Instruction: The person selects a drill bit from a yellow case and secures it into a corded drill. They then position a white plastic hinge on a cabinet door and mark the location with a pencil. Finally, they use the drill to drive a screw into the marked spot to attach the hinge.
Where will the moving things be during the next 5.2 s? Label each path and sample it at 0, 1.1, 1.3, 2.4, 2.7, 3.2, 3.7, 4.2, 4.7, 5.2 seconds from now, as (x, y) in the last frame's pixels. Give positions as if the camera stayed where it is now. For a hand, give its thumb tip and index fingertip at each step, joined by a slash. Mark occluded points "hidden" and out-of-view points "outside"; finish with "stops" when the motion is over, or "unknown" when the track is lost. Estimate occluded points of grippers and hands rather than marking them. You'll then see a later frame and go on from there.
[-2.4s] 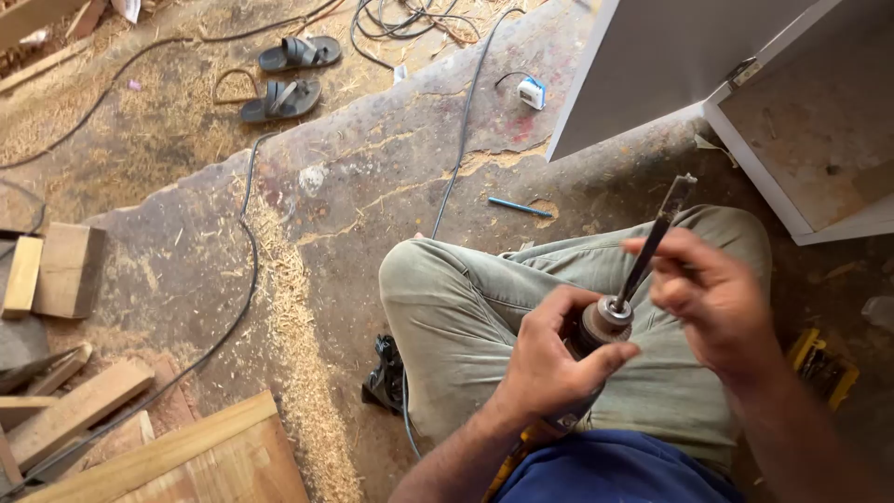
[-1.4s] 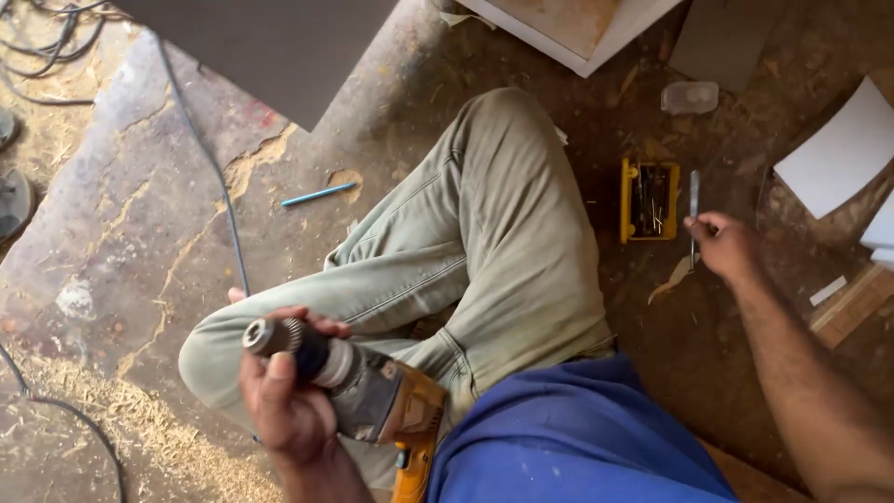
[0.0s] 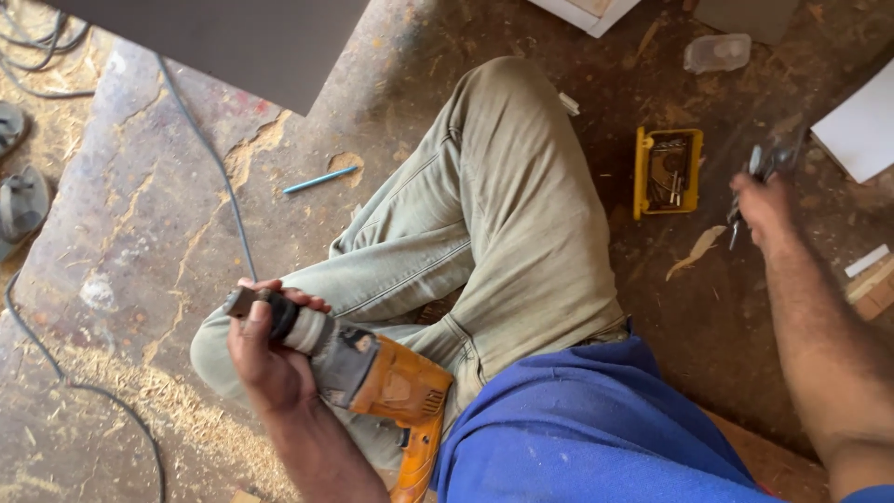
orange corded drill: (366, 374) (365, 371) (360, 371) (362, 368) (361, 365) (357, 364) stops
bunch of dark drill bits: (754, 179) (697, 236) stops
left hand: (262, 306)/(272, 286) (263, 289)/(280, 283) (260, 290)/(277, 284) (258, 290)/(278, 283) (259, 287)/(280, 281) stops
right hand: (734, 179)/(751, 172) (655, 190)/(710, 154) (677, 167)/(718, 140) (649, 173)/(650, 166) (677, 169)/(678, 165) (690, 195)/(691, 193) (690, 195)/(676, 186) (687, 202)/(682, 180) (686, 222)/(676, 198) (693, 209)/(688, 191)

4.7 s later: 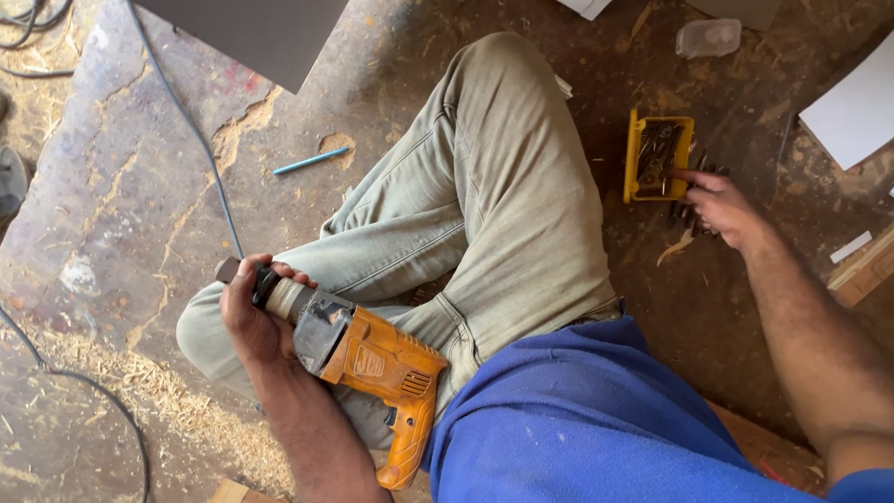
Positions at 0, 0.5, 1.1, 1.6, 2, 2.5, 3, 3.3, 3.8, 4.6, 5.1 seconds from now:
orange corded drill: (351, 347) (351, 349) (353, 351) (353, 351) (353, 355) (355, 352) (355, 349) (356, 348) (362, 346) (349, 335) (357, 329)
yellow plastic bit case: (658, 159) (658, 159) (656, 161) (659, 156) (655, 165) (654, 177) (657, 172) (657, 172) (657, 172) (650, 162) (644, 148)
left hand: (244, 269)/(266, 261) (246, 270)/(266, 262) (245, 272)/(266, 263) (246, 274)/(266, 265) (248, 276)/(267, 266) (247, 273)/(268, 266) (241, 274)/(267, 264) (211, 291)/(263, 260) (213, 286)/(260, 267) (214, 274)/(258, 258) (259, 249)/(273, 238)
right hand: (684, 201)/(673, 177) (691, 188)/(685, 170) (682, 183)/(680, 159) (681, 179)/(681, 143) (674, 172)/(677, 151) (658, 162)/(673, 142) (676, 201)/(678, 179) (671, 161)/(672, 145) (651, 160)/(656, 152) (648, 181)/(667, 138) (679, 143)/(693, 132)

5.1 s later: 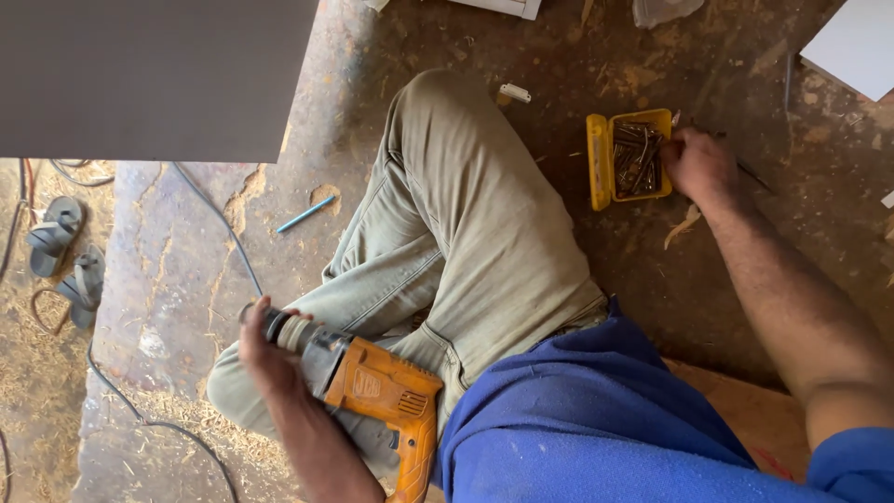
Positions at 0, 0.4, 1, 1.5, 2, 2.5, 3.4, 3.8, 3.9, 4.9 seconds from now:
orange corded drill: (355, 374) (424, 330) (345, 471) (314, 459) stops
yellow plastic bit case: (631, 158) (700, 124) (347, 360) (330, 358) (327, 349) (315, 375) (315, 373) (311, 376) (310, 374) (307, 368)
left hand: (253, 311)/(269, 296) (423, 227)/(384, 207) (374, 472)/(334, 397) (310, 403)/(309, 367) (307, 388)/(315, 351) (300, 410)/(308, 368) (297, 408)/(307, 367) (294, 412)/(304, 371) (294, 411)/(302, 369) (293, 404)/(311, 367)
right hand: (666, 150)/(680, 136) (712, 125)/(714, 120) (343, 315)/(354, 298) (347, 340)/(338, 327) (356, 425)/(334, 406) (308, 407)/(288, 386) (313, 359)/(319, 355) (306, 384)/(295, 371) (320, 403)/(298, 392) (375, 396)/(361, 393)

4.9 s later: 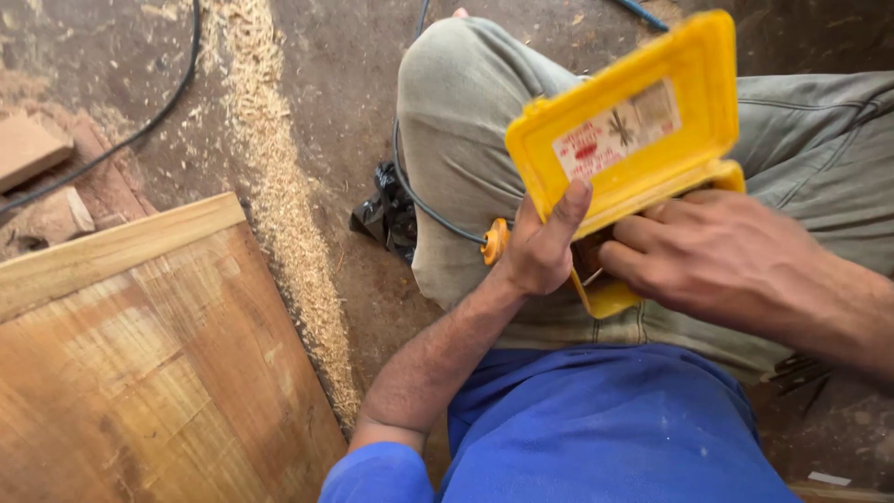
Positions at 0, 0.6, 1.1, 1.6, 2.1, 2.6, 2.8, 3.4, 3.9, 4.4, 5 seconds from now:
yellow plastic bit case: (631, 175) (622, 177) (630, 181) (650, 175) (652, 166) (668, 170) (656, 168) (640, 176) (631, 165) (659, 190) (695, 269)
left hand: (578, 186)/(614, 173) (583, 209)/(612, 180) (561, 208)/(599, 177) (567, 206)/(604, 177) (550, 206)/(583, 166) (560, 202)/(588, 168) (558, 202)/(588, 166) (563, 182)/(594, 151) (566, 186)/(600, 158) (557, 181)/(591, 150) (552, 182)/(601, 150)
right hand: (652, 277)/(639, 258) (712, 325)/(709, 246) (686, 334)/(662, 257) (689, 283)/(699, 210) (691, 308)/(703, 212) (744, 215)/(744, 184) (784, 232)/(771, 204) (680, 238)/(682, 222) (699, 221)/(715, 197) outside/(832, 213) (776, 200)/(793, 141)

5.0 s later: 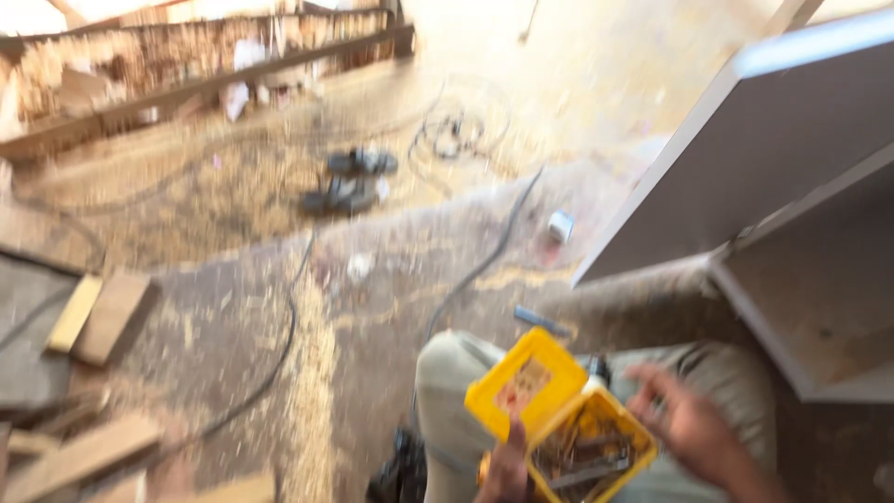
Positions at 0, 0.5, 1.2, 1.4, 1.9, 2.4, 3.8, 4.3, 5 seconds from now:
orange corded drill: (598, 372) (598, 372) (598, 372) (598, 372) (539, 446) (552, 440) (573, 448) outside outside
yellow plastic bit case: (562, 422) (600, 429) (829, 498) outside outside outside stops
right hand: (628, 402)/(634, 373) (629, 411)/(599, 393) (752, 500)/(707, 473) outside outside outside outside outside outside

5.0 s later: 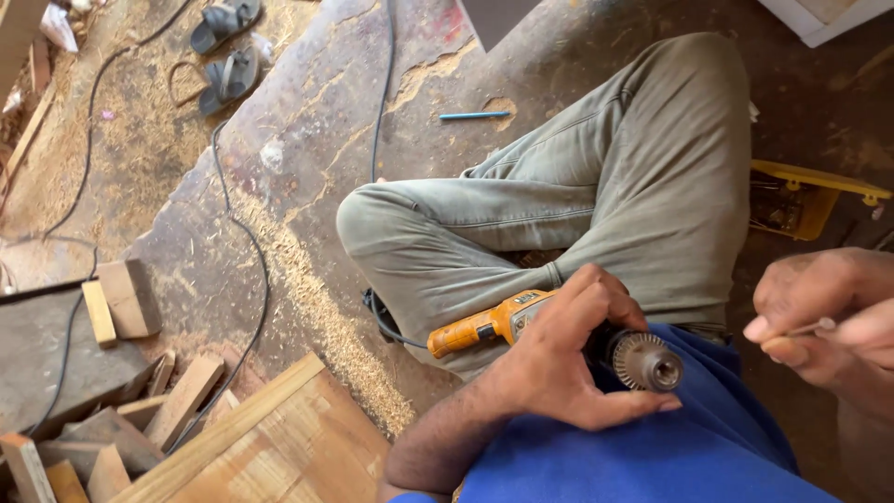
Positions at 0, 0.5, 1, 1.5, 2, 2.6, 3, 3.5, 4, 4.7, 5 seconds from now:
orange corded drill: (552, 328) (559, 355) (547, 369) (540, 338) (542, 354) (543, 341) (537, 332) (532, 322) (528, 313) (531, 317) (545, 314)
thin nail-like bit: (807, 328) (727, 333) (638, 338) (704, 345) (738, 355) (606, 403) (618, 377) (631, 350) (632, 331) (631, 337) (637, 340)
left hand: (666, 403)/(626, 332) (612, 431)/(612, 331) (585, 470)/(631, 385) (561, 420)/(609, 320) (565, 435)/(611, 339) (597, 450)/(623, 364) (582, 411)/(606, 323) (587, 391)/(613, 306) (591, 365)/(612, 289) (578, 380)/(615, 281) (584, 380)/(614, 284)
right hand: (776, 337)/(770, 323) (861, 371)/(828, 355) (697, 327)/(666, 323) (768, 351)/(739, 339) (794, 361)/(779, 360) (680, 440)/(651, 417) (634, 395)/(611, 380) (646, 371)/(633, 348) (654, 346)/(644, 328) (652, 346)/(653, 332) (656, 348)/(659, 333)

